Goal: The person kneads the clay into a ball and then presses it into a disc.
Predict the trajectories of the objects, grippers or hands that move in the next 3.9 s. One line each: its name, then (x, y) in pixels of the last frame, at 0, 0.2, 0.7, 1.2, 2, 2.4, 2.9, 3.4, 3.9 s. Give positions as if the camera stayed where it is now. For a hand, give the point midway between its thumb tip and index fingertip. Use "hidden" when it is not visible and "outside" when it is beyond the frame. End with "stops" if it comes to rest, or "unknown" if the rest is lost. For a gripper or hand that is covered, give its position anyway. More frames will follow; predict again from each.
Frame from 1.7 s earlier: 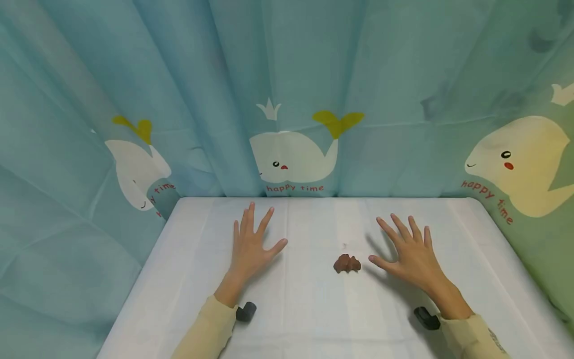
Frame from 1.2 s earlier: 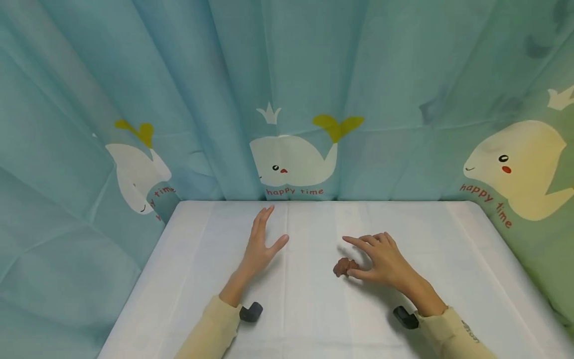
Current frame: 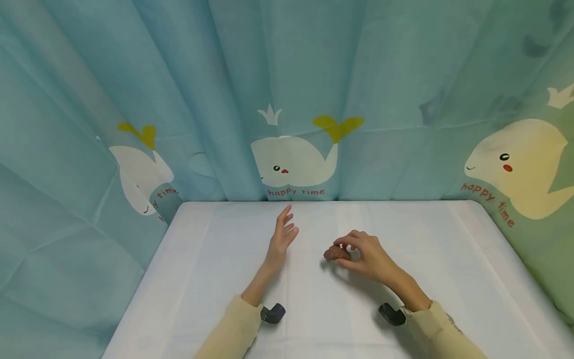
brown clay lump: (337, 254) (329, 250) (318, 247) (322, 251) (330, 254) (332, 255) (332, 256) (326, 249) (332, 253)
left hand: (294, 217) (304, 215) (315, 212) (317, 214) (321, 219) (324, 215) (326, 219) (310, 205) (324, 216)
right hand: (337, 255) (328, 251) (314, 248) (321, 222) (336, 215) (337, 218) (338, 210) (331, 213) (334, 207)

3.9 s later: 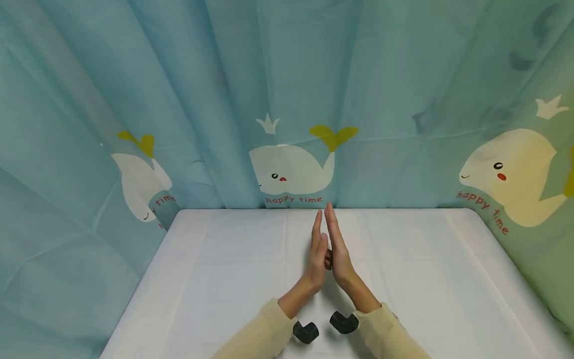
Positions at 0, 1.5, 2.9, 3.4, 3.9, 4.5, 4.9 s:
left hand: (321, 222) (317, 216) (319, 212) (314, 210) (314, 210) (313, 213) (310, 205)

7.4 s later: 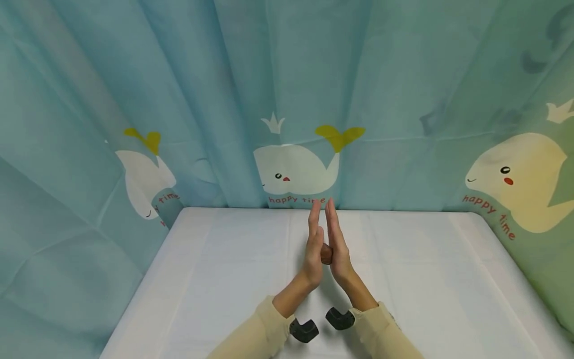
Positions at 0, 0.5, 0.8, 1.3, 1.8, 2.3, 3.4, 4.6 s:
left hand: (318, 213) (319, 207) (323, 213) (318, 204) (327, 221) (313, 205) (315, 201) (325, 213)

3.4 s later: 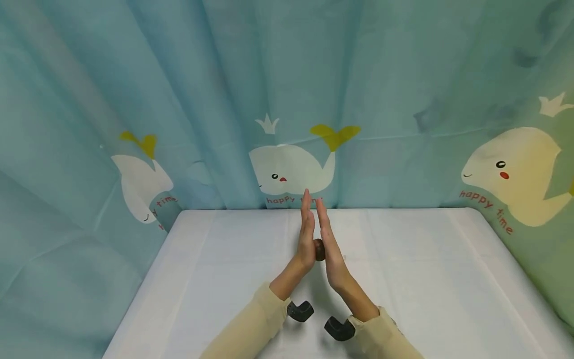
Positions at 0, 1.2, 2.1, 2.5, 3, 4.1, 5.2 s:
left hand: (311, 200) (321, 212) (316, 212) (311, 206) (318, 209) (319, 215) (312, 209)
right hand: (324, 212) (337, 202) (330, 206) (330, 215) (333, 211) (335, 206) (333, 216)

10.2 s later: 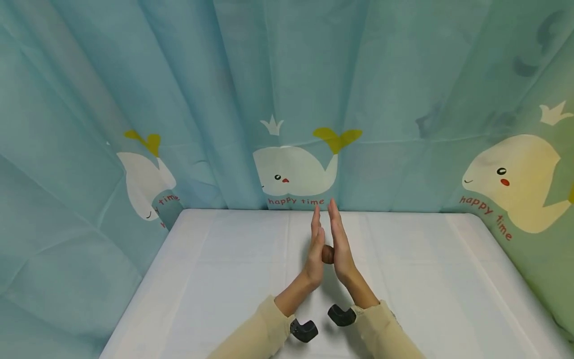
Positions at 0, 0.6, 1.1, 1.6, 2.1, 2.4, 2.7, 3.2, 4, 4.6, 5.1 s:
right hand: (334, 210) (335, 217) (335, 218) (340, 208) (333, 215) (332, 209) (331, 217) (337, 210) (338, 213) (335, 222) (340, 216)

